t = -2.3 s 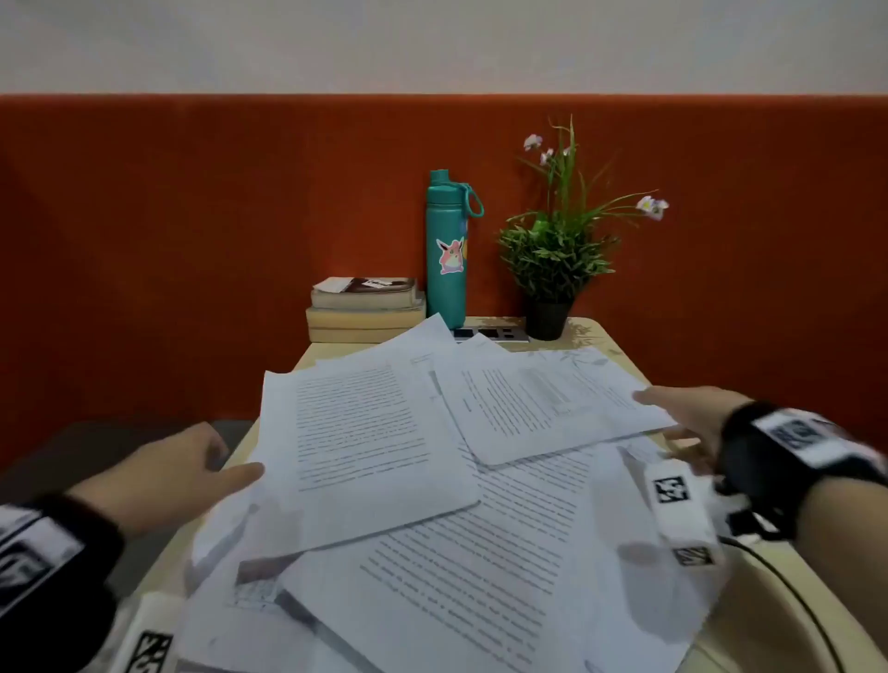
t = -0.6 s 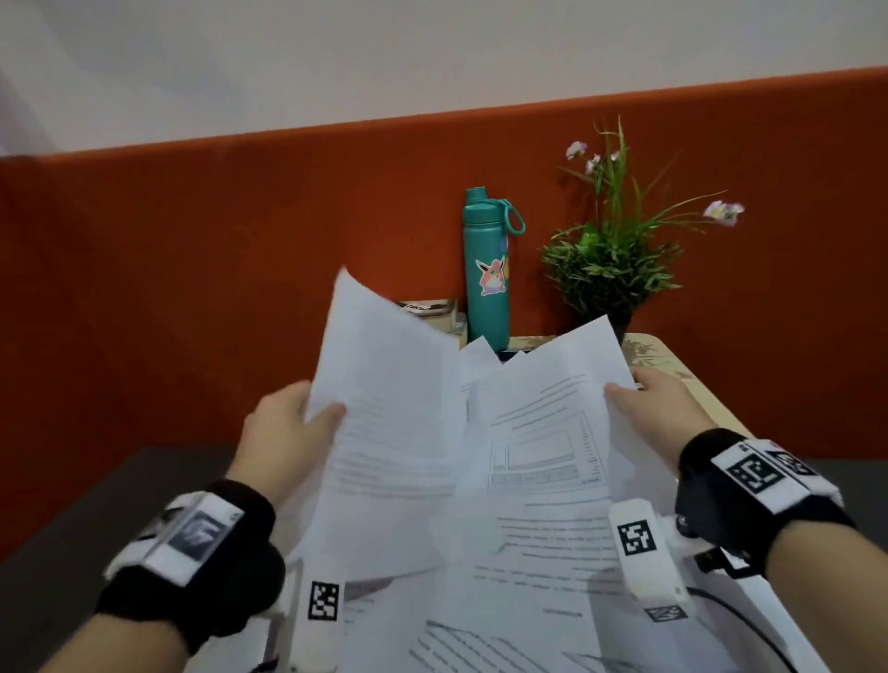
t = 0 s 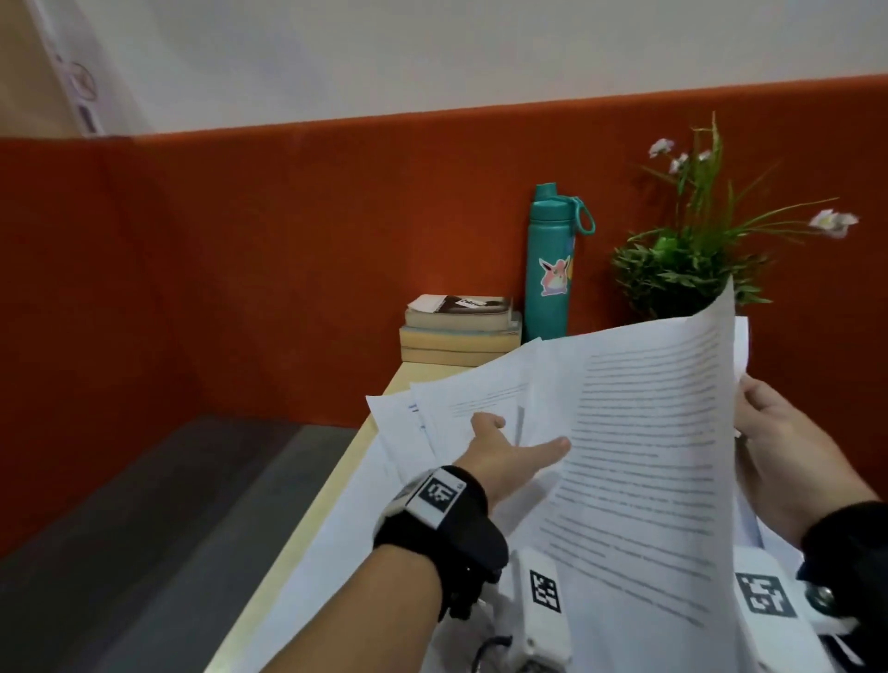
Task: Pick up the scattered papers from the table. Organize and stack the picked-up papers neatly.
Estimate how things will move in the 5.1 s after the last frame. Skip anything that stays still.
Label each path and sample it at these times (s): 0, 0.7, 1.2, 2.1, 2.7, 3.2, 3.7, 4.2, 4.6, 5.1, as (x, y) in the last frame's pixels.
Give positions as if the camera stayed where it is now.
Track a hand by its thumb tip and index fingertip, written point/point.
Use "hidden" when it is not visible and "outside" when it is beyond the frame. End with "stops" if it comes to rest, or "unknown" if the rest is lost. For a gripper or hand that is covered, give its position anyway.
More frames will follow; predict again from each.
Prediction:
stack of white printed papers: (645, 472) (595, 493) (710, 376) (782, 430) (786, 441) (691, 313) (576, 447) (564, 450) (606, 471) (609, 509)
white sheet with printed text: (638, 479) (588, 493) (710, 376) (780, 429) (784, 440) hidden hidden hidden hidden hidden
bunch of white text pages: (581, 639) (581, 639) (581, 639) (537, 505) (422, 323) (514, 417) (528, 451) (533, 448) (572, 476) (582, 515)
left hand: (571, 441)/(508, 426) (509, 425)/(513, 413) (471, 347)/(470, 376) (495, 490)/(489, 465) (347, 325)/(355, 298) (442, 363)/(452, 345) (462, 407)/(470, 388) (474, 388)/(469, 377) (511, 424)/(457, 412) (518, 484)/(499, 470)
right hand: (717, 382)/(687, 379) (678, 393)/(637, 404) (740, 412)/(734, 383) (849, 462)/(811, 418) (830, 459)/(827, 433) (734, 422)/(702, 406) (657, 419)/(633, 417) (655, 472)/(637, 455) (682, 442)/(661, 395) (691, 413)/(653, 424)

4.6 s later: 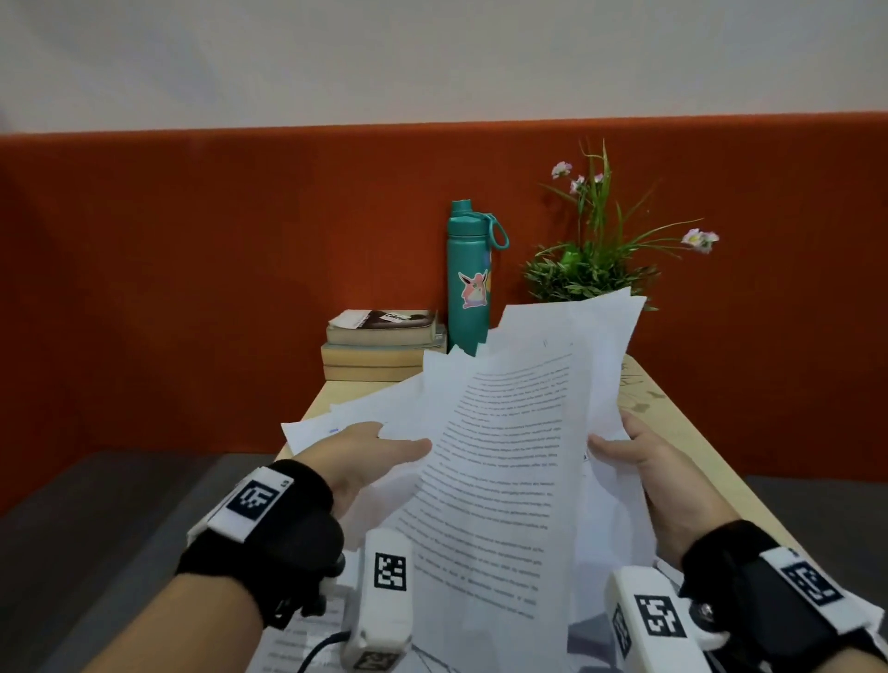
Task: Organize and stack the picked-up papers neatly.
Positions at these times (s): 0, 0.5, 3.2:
stack of white printed papers: (520, 479) (524, 515) hidden
bunch of white text pages: (493, 486) (504, 521) hidden
left hand: (429, 441)/(378, 431) (440, 499)/(422, 487) unknown
right hand: (584, 445)/(565, 401) (589, 417)/(559, 429) unknown

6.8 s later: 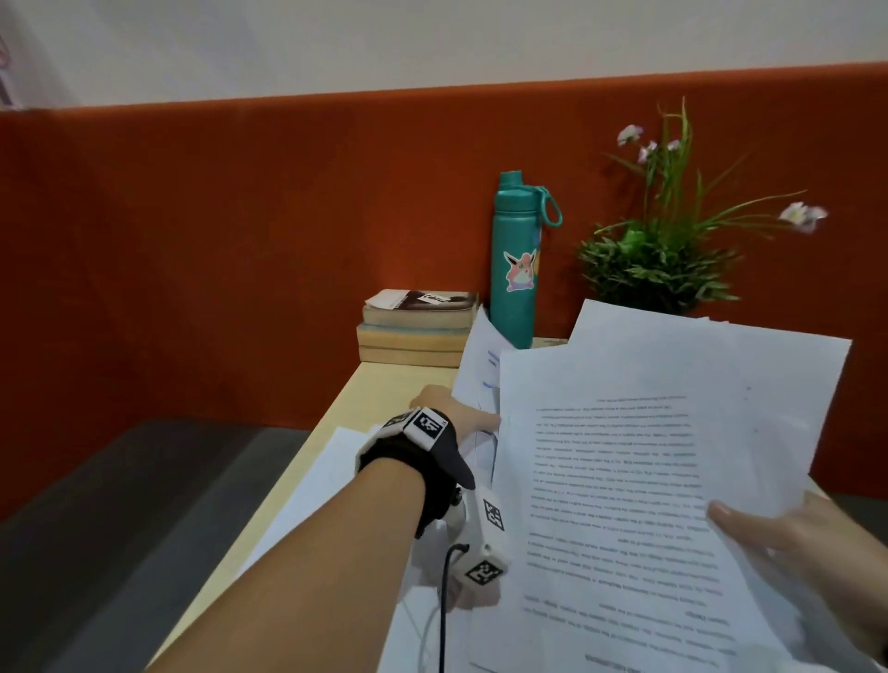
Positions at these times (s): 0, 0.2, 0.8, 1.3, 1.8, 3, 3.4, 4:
stack of white printed papers: hidden (655, 496) (651, 488) (673, 436) (692, 339) (575, 369) hidden hidden
white text pages with heading: hidden (620, 523) (612, 502) (630, 444) hidden hidden hidden hidden
white pages with table and blue lines: hidden (490, 368) (456, 340) (407, 160) (543, 411) (571, 376) hidden hidden

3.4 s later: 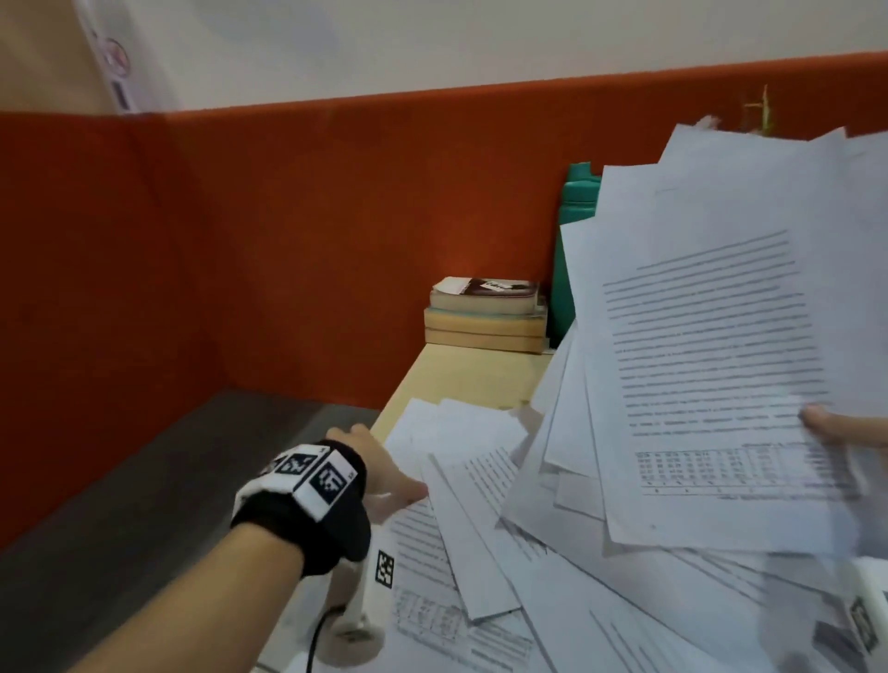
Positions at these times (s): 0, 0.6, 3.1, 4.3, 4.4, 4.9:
stack of white printed papers: hidden hidden hidden (809, 432) (799, 432) (757, 435)
white pages with two tables: (444, 555) hidden hidden (789, 413) (779, 413) (739, 408)
white pages with screenshots: hidden hidden (584, 608) (584, 608) (603, 616) (524, 435)

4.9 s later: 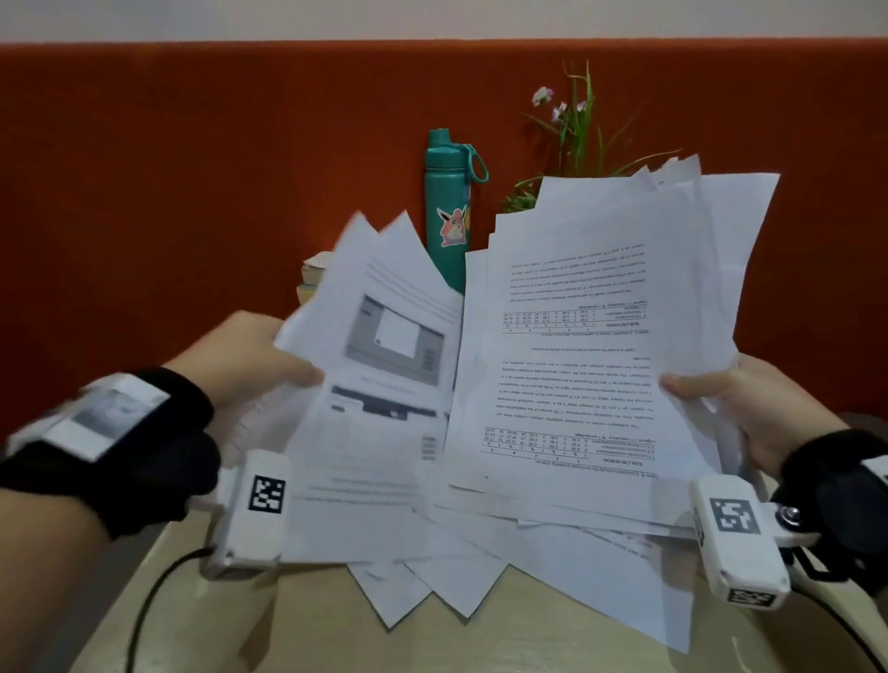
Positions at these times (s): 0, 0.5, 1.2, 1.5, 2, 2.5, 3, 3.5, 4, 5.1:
stack of white printed papers: (590, 368) (578, 423) (528, 387) (569, 394) (558, 401) (556, 401) (535, 389) (479, 366) (410, 277) (412, 239)
white pages with screenshots: (382, 395) (435, 204) (528, 372) (569, 387) (558, 394) (559, 394) (534, 381) hidden hidden hidden
white pages with box diagram: hidden hidden hidden (396, 506) (391, 519) (368, 491) (251, 168) (459, 331) hidden hidden
left hand: (325, 379)/(319, 370) (352, 262)/(355, 256) (413, 334)/(386, 334) (380, 449)/(333, 413) (366, 453)/(356, 432) (329, 441)/(323, 425) (254, 240)/(253, 202) (398, 403)/(387, 395) (332, 304)/(317, 264) (328, 164)/(251, 123)
right hand: (657, 388)/(651, 361) (598, 384)/(589, 348) (599, 383)/(593, 355) (642, 392)/(638, 372) (627, 398)/(622, 375) (627, 399)/(622, 376) (593, 393)/(593, 371) (558, 397)/(550, 375) (485, 274)/(488, 250) (524, 72)/(589, 77)

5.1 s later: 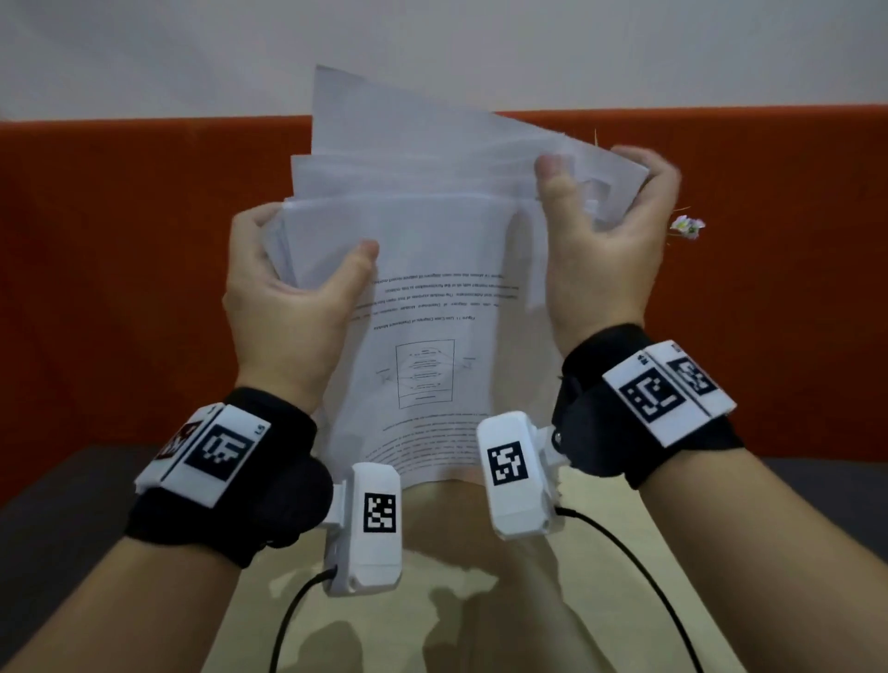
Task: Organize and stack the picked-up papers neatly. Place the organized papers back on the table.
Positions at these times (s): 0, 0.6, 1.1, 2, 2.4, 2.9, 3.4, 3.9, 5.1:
stack of white printed papers: (444, 305) (429, 322) (431, 327) (427, 341) (481, 372) (430, 315) (443, 373) (449, 384) (442, 318)
left hand: (371, 241)/(304, 207) (349, 290)/(350, 290) (364, 286)/(358, 279) (344, 233)/(282, 199) (615, 252)/(591, 122) (418, 158)/(394, 175) (333, 303)/(305, 290) (352, 347)/(318, 336) (356, 286)/(313, 260)
right hand: (547, 163)/(604, 162) (606, 301)/(565, 308) (503, 300)/(510, 288) (499, 263)/(525, 245) (492, 273)/(500, 251) (515, 337)/(571, 304) (548, 314)/(569, 297) (554, 337)/(563, 332) (526, 306)/(528, 286)

